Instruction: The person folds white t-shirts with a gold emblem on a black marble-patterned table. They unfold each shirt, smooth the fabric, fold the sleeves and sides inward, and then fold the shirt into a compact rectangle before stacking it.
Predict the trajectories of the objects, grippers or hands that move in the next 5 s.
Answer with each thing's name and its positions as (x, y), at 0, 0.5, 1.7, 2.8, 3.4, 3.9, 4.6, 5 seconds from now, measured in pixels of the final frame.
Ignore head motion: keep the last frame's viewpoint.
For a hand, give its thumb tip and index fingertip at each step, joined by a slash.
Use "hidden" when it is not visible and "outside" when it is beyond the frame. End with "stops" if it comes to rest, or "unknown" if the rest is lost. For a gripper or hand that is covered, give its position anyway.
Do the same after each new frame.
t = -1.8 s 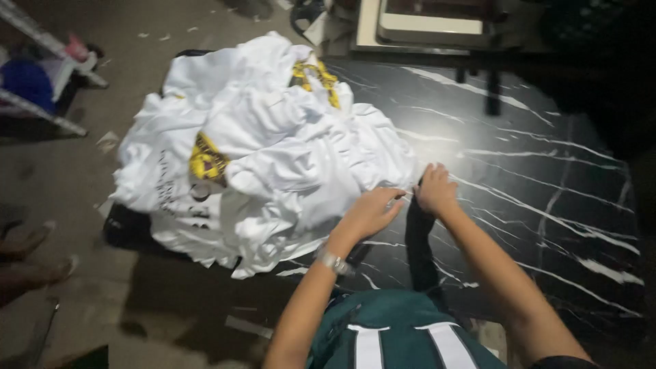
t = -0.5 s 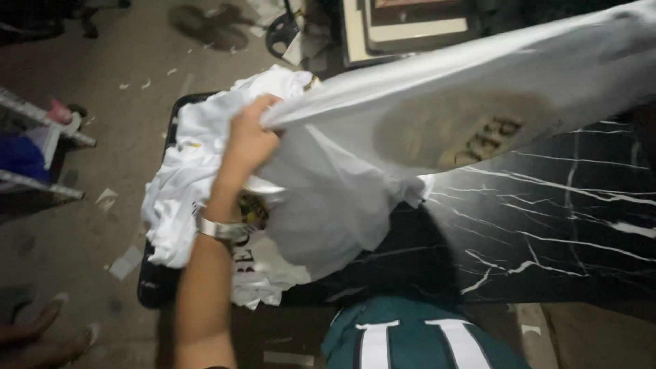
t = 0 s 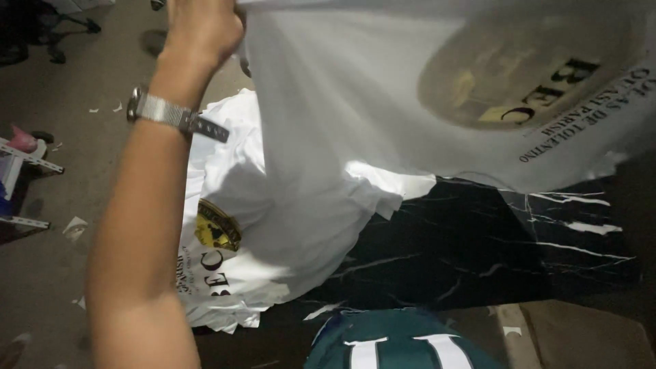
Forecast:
white t-shirt with gold emblem: (441, 92) (422, 106) (375, 186) (393, 179) (389, 164) (395, 160) (397, 169) (401, 166)
left hand: (231, 23)/(240, 15) (216, 128)/(226, 118) (269, 189)/(236, 174) (281, 210)/(268, 211) (295, 133)/(264, 122) (298, 133)/(267, 120) (302, 126)/(270, 114) (293, 108)/(284, 100)

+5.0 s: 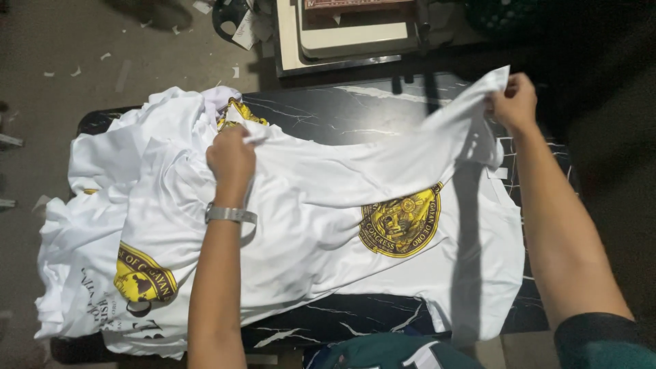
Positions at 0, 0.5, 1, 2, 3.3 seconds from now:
white t-shirt with gold emblem: (369, 215) (360, 211) (363, 230) (375, 251) (396, 246)
left hand: (250, 144)/(239, 134) (229, 135)/(207, 126) (239, 242)/(213, 239) (229, 313)/(223, 309) (229, 280)/(225, 266)
right hand: (489, 94)/(498, 85) (506, 180)/(523, 160) (523, 247)/(529, 246) (540, 365)/(551, 364) (584, 241)/(589, 236)

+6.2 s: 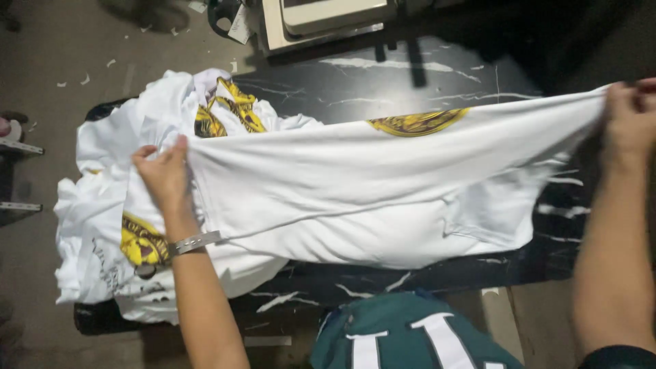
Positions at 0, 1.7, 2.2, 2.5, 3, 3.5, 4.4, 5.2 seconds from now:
white t-shirt with gold emblem: (384, 190) (394, 131) (360, 249) (387, 232) (378, 176) stops
left hand: (182, 141)/(154, 146) (120, 138)/(128, 141) outside (71, 195)/(79, 208) (213, 127)/(204, 132) (217, 122)/(205, 124) (433, 180)/(443, 166) (448, 168)/(447, 165)

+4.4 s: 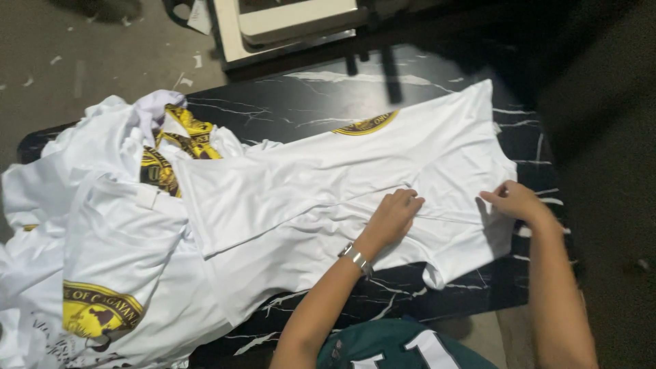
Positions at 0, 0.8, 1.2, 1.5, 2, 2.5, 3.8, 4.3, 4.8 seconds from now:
white t-shirt with gold emblem: (354, 200) (353, 206) (348, 208) (345, 209) (351, 206) (344, 210) (361, 243) (355, 219) (356, 202)
left hand: (410, 216)/(421, 201) (426, 205)/(425, 200) (409, 172)/(407, 170) (408, 171)/(405, 167) (417, 181)/(409, 168) (336, 257)/(326, 241) (225, 344)/(225, 335) (194, 283)/(197, 272) (195, 257)/(197, 266)
right hand: (482, 199)/(500, 198) (492, 182)/(503, 172) (482, 152)/(473, 155) (469, 157)/(473, 159) (484, 158)/(487, 153) (504, 236)/(528, 233) (527, 268)/(535, 270) (527, 180)/(530, 180) (512, 164)/(516, 156)

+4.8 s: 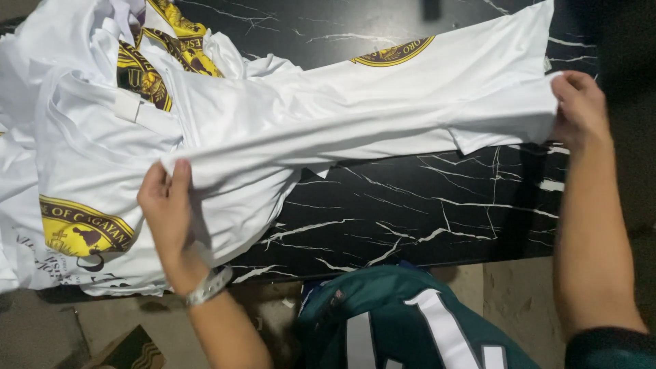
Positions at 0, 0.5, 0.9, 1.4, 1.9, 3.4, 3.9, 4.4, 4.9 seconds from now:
white t-shirt with gold emblem: (369, 113) (368, 152) (367, 155) (363, 152) (369, 131) hidden (433, 179) (416, 153) (417, 144)
left hand: (183, 167)/(186, 179) (216, 270)/(219, 267) (188, 190)/(179, 190) (199, 123)/(177, 125) (174, 114)/(169, 122) unknown
right hand: (554, 85)/(559, 77) (542, 192)/(548, 188) (532, 117)/(541, 116) (527, 46)/(547, 39) outside/(567, 3) unknown

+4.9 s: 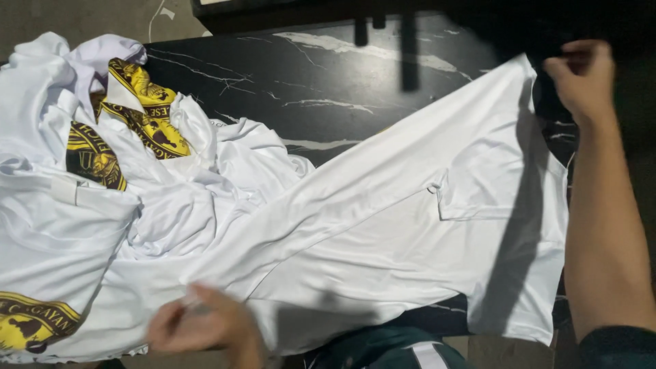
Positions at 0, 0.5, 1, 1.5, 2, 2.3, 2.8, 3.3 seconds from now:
white t-shirt with gold emblem: (390, 228) (383, 215) (382, 210) (398, 221) (384, 207) (391, 220) (386, 227) (385, 238)
left hand: (204, 275)/(184, 293) (439, 205)/(447, 192) (439, 155)/(432, 155) (417, 183)/(404, 160) (292, 297)/(268, 291) (289, 319)/(243, 326) (257, 320)/(246, 322) (238, 340)/(221, 331)
right hand: (551, 71)/(566, 57) (511, 183)/(522, 185) (526, 125)/(517, 127) (520, 136)/(524, 124) (533, 232)/(570, 218) (551, 254)/(565, 251) (557, 193)/(561, 191) (573, 188)/(578, 181)

